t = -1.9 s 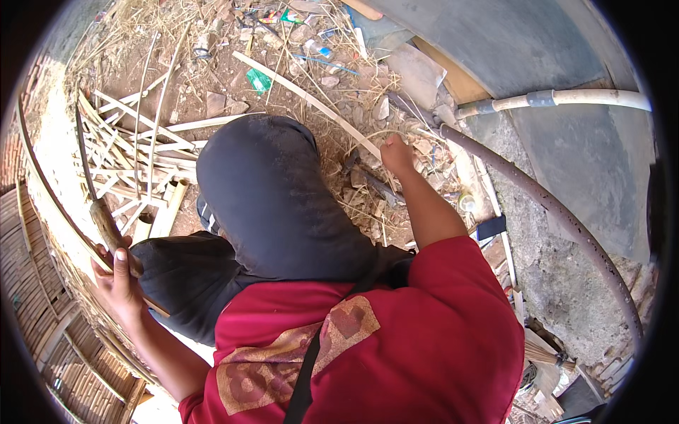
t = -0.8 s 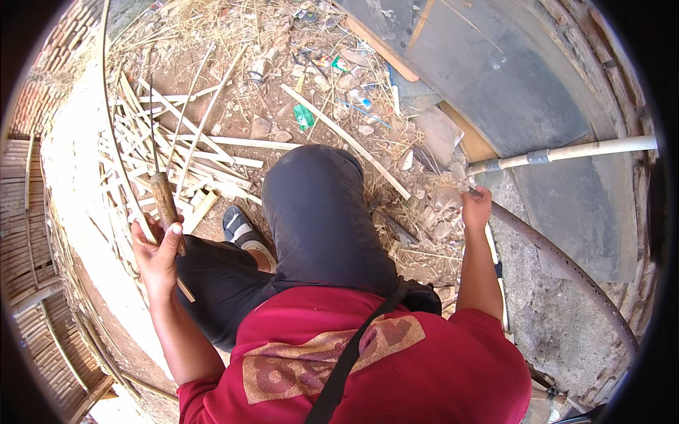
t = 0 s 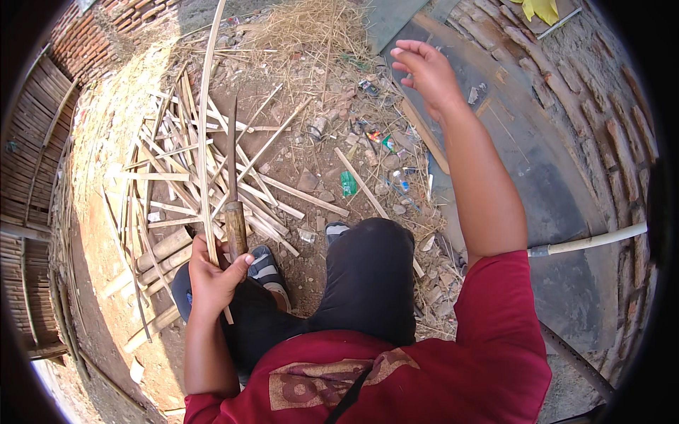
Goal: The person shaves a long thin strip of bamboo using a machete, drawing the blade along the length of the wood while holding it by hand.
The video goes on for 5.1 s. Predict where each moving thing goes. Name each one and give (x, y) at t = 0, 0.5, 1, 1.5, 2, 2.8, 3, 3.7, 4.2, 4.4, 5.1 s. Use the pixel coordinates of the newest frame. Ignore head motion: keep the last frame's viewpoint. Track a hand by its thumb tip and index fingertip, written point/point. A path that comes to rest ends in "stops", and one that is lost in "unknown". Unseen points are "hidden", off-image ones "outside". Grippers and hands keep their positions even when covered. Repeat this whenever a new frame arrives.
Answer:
machete with wooden handle: (233, 191) (253, 174) (248, 151) (237, 133) (324, 62) (228, 240) (246, 143) (225, 234) (223, 195) (252, 125) (220, 231)
long thin bamboo strip: (203, 127) (219, 118) (224, 95) (206, 104) (175, 137) (222, 202) (227, 204) (222, 175) stops
left hand: (249, 256)/(224, 240) (273, 247)/(243, 227) (265, 227)/(239, 216) (258, 230)/(227, 209) (191, 317)/(194, 315) (213, 339)/(215, 346) (216, 339)/(216, 347) (212, 319)/(212, 326) stops
right hand: (393, 51)/(395, 46) (278, 232)/(278, 221) (229, 236)/(256, 216) (238, 197)/(235, 195) (319, 129)/(323, 122) (293, 223)/(279, 209) (300, 181)/(295, 165) (284, 217)/(277, 196) (291, 196)/(280, 182) (304, 165)/(299, 147) (285, 215)/(271, 200)

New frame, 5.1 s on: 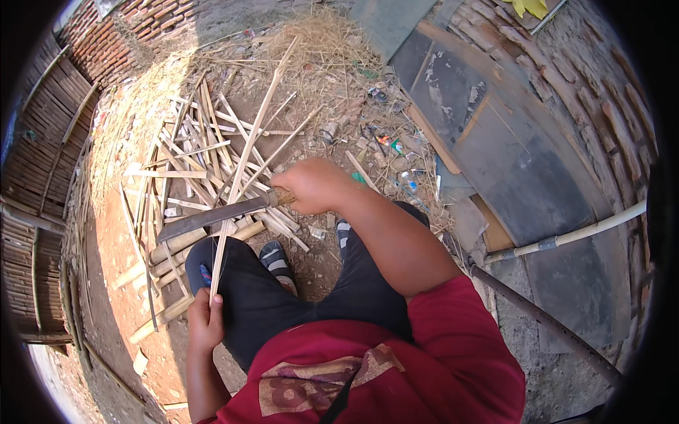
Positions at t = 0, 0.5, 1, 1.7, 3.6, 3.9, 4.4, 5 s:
machete with wooden handle: (233, 210) (239, 178) (245, 148) (231, 211) (345, 141) (343, 118) (366, 164) (360, 99)
long thin bamboo strip: (243, 161) (245, 160) (233, 163) (240, 167) (219, 169) (220, 164) (215, 164) (231, 161)
left hand: (218, 292)/(218, 302) (217, 294)/(218, 304) (213, 294)/(216, 302) (215, 292)/(218, 301) (197, 298)/(207, 314) (199, 290)/(209, 304) (195, 296)/(206, 310) (206, 287)/(215, 303)
right hand: (295, 198)/(283, 184) (301, 185)/(290, 173) (305, 169)/(298, 158) (287, 213)/(277, 194) (349, 148)/(359, 149) (356, 137)/(365, 134) (373, 179)/(383, 176) (370, 125)/(379, 117)

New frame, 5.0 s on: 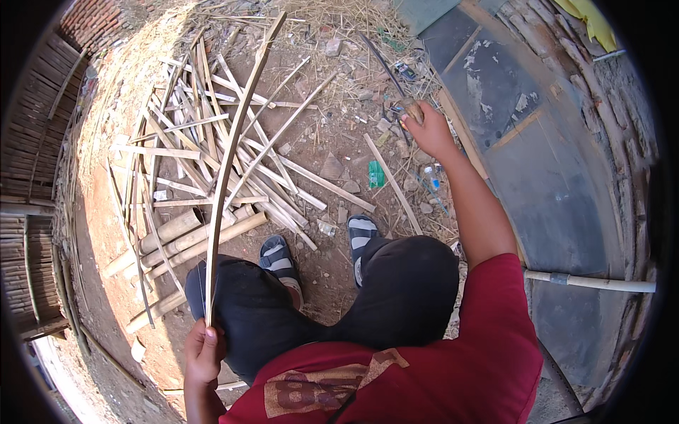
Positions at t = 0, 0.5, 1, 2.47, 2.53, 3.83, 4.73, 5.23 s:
machete with wooden handle: (396, 83) (249, 199) (328, 75) (393, 136) (395, 141) (378, 173) (376, 174) (383, 176)
long thin bamboo strip: (228, 159) (244, 175) (279, 174) (250, 202) (259, 198) (299, 163) (304, 152) (360, 126)
left hand: (210, 327)/(221, 337) (228, 320)/(227, 324) (238, 320)/(230, 319) (217, 231)/(204, 229) (225, 225)/(212, 222) (259, 167)/(247, 169) (251, 137)/(290, 112) (334, 109)/(331, 63)
right hand: (406, 118)/(415, 108) (325, 203)/(324, 178) (369, 137)/(369, 106) (412, 168)/(421, 150) (411, 179)/(420, 163) (387, 203)/(397, 195) stops

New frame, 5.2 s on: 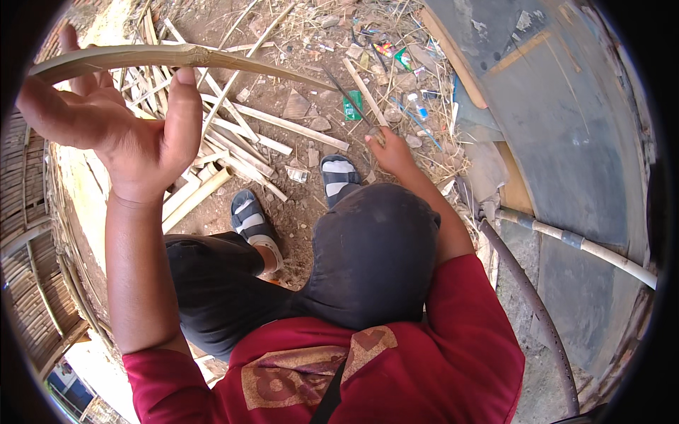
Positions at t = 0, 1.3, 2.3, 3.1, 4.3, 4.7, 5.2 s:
machete with wooden handle: (355, 108) (358, 105) (368, 96) (366, 122) (360, 107) (366, 124) (368, 117)
long thin bamboo strip: (191, 55) (238, 29) (229, 22) (229, 26) (219, 30) stops
right hand: (367, 139)/(380, 130) (366, 138)/(378, 131) (371, 132)/(382, 131) (364, 135)/(376, 132) (360, 131)/(371, 131) (365, 146)/(373, 137) (366, 151)/(376, 145)

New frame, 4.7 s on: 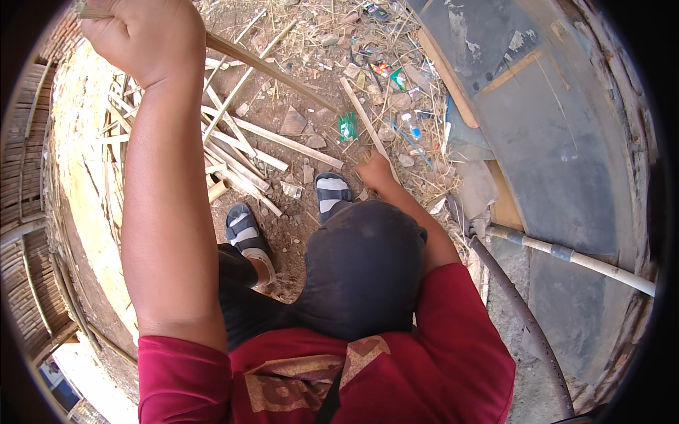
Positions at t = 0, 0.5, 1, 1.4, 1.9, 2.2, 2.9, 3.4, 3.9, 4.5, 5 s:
machete with wooden handle: (360, 143) (363, 136) (357, 149) (418, 75) outside (215, 5) (286, 9) (286, 13) (258, 16) outside (245, 20)
long thin bamboo strip: (228, 49) (226, 48) (223, 51) (194, 70) (159, 115) (196, 134) (237, 121) (247, 125) (229, 143) (179, 159) (160, 132)
left hand: outside outside (98, 1)/(117, 3) unknown
right hand: (359, 165)/(367, 156) (360, 169)/(369, 164) (357, 173)/(365, 163) (393, 132)/(401, 127) (175, 125)/(194, 97) (195, 123)/(210, 102) (250, 85)/(263, 71) (251, 90)/(263, 73) (225, 108)/(239, 86) (181, 133)/(185, 98) (304, 106)/(328, 65)

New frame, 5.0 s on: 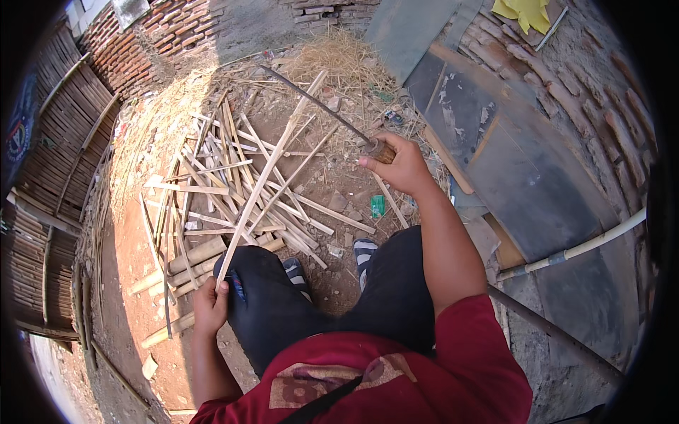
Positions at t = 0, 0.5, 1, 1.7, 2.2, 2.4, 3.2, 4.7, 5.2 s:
machete with wooden handle: (337, 117) (318, 124) (298, 153) (284, 176) (313, 141) (281, 182) (304, 136) (278, 210) (316, 140)
long thin bamboo strip: (268, 170) (257, 177) (263, 177) (257, 205) (267, 210) (259, 209) (259, 222) (264, 209) (266, 209)
left hand: (226, 281)/(221, 289) (224, 290)/(224, 299) (228, 287)/(226, 294) (231, 289)/(225, 300) (234, 288)/(226, 299) (232, 289)/(225, 298) (232, 309)/(225, 314) (223, 307)/(221, 320) (224, 304)/(220, 317)
right hand: (363, 158)/(371, 142) (347, 170)/(356, 163) (339, 184)/(342, 170) (335, 177)/(339, 159) (350, 168)/(352, 152) (333, 188)/(334, 172) (342, 171)/(345, 152) (333, 197)/(322, 180) (343, 177)/(343, 161)

